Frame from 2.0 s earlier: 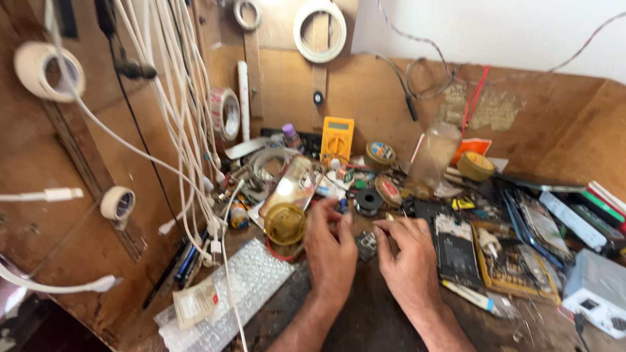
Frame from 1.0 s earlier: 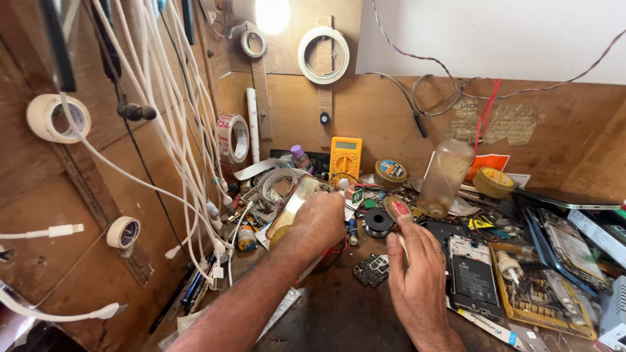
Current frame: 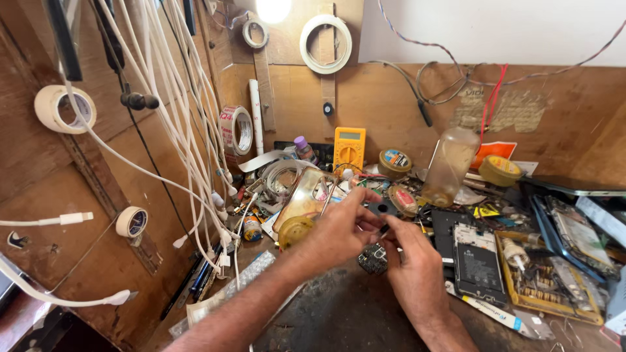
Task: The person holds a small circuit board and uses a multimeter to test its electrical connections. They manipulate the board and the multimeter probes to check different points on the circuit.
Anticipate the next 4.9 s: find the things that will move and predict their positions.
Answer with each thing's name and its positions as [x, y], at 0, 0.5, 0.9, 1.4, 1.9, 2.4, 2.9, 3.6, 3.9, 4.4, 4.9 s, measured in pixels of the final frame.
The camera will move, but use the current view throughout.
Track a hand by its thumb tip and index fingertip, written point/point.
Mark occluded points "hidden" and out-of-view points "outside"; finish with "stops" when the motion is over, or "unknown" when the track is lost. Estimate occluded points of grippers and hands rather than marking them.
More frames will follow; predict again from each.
round yellow plastic container: [294, 231] [312, 234] [277, 191] [268, 198] [260, 204] stops
clear phone case: [307, 197] [307, 197] [307, 197] [307, 197] [307, 197] [307, 197] [323, 198] [286, 128] [300, 180] [300, 204] [300, 187]
red multimeter probe: [316, 253] [316, 253] [316, 253] [316, 253] [346, 206] [367, 215] [389, 225] [394, 227] [417, 218] [420, 215] [424, 208]
black multimeter probe: [377, 231] [377, 226] [383, 223] [390, 215] [393, 217] [385, 237] [396, 219] [401, 223] [426, 215] stops
left hand: [373, 231]/[376, 199] [315, 241]/[305, 212] [280, 202]/[268, 188] [295, 209]/[278, 190] [322, 232]/[325, 225] [372, 237]/[382, 225] [328, 209]/[308, 216] [280, 152]/[283, 161] [281, 181]/[274, 185] [274, 192]/[275, 189] [342, 162]/[346, 160]
right hand: [386, 240]/[386, 215] [392, 236]/[396, 224] [389, 234]/[395, 224] [388, 233]/[398, 232] [392, 231]/[402, 231] [379, 246]/[384, 240] [384, 238]/[390, 243] [392, 242]/[403, 245] [406, 232]/[414, 241] stops

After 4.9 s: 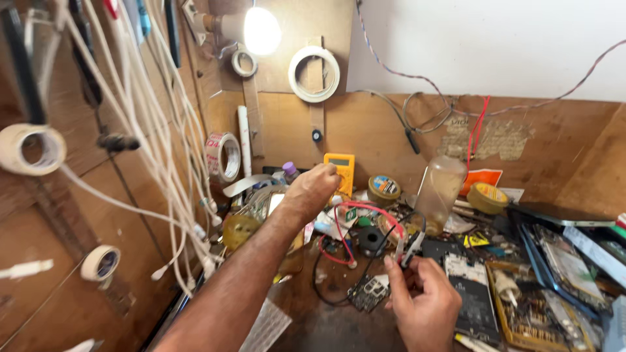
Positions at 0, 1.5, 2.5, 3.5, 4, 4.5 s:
black multimeter probe: [413, 249] [402, 249] stops
left hand: [328, 187]/[332, 185] [341, 178]/[330, 175] [340, 181]/[331, 181] [337, 179]/[330, 181] [335, 180]/[324, 177] [336, 178]/[326, 172]

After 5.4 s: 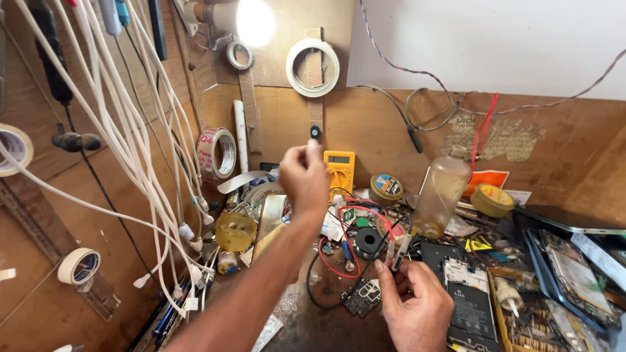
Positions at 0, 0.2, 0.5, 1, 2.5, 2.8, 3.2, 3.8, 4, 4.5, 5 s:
red multimeter probe: [389, 255] [387, 250] [340, 257] [340, 288] [321, 273] [333, 275] [335, 280] [335, 279] [336, 279] [329, 277] [329, 277]
black multimeter probe: [401, 252] [399, 247] [406, 255] [399, 264] [402, 260] [396, 259] [394, 266] stops
left hand: [314, 140]/[321, 152] [357, 225]/[359, 225] [349, 247]/[359, 247] [346, 278]/[349, 303] [331, 272]/[327, 265] [344, 282]/[339, 274] [345, 283]/[338, 276] [347, 285]/[342, 278] [347, 284]/[341, 278] [339, 280]/[334, 275] [340, 280]/[336, 274]
right hand: [381, 264]/[396, 270] [379, 264]/[389, 269] [386, 269]/[389, 276] [388, 267]/[378, 261] [382, 271]/[381, 269] [380, 276]/[382, 273] [377, 282]/[380, 276] [377, 280]/[378, 275] [377, 280]/[378, 276] [378, 281]/[382, 280] [375, 283]/[380, 281]

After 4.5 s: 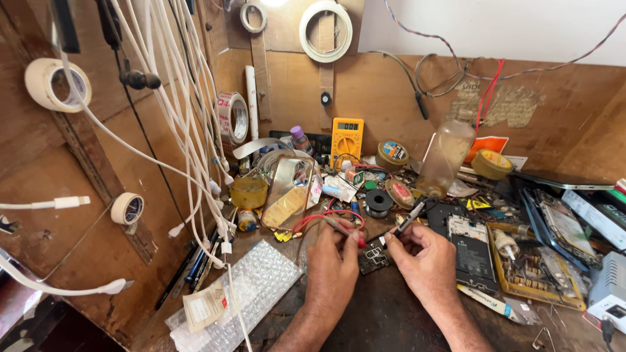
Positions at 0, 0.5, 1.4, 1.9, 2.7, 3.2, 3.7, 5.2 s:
right hand: [389, 237]/[392, 237] [387, 239]/[391, 238] [387, 239]/[390, 235] [382, 245]/[384, 244] stops

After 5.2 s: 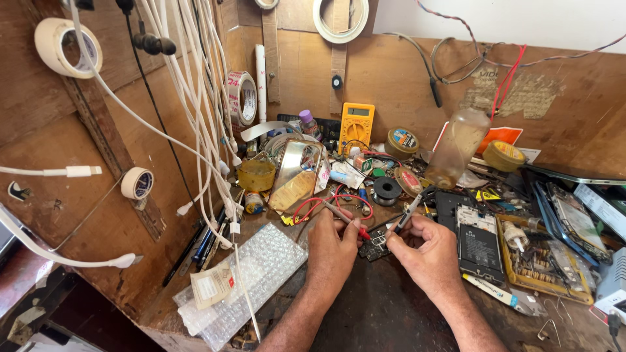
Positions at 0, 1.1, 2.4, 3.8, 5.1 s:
left hand: [356, 221]/[350, 219] [356, 221]/[350, 220] [357, 221]/[350, 220] [368, 221]/[363, 219] [364, 221]/[355, 219]
right hand: [390, 236]/[390, 234] [387, 236]/[388, 235] [391, 234]/[392, 232] [399, 227]/[402, 225] [391, 233]/[393, 230]

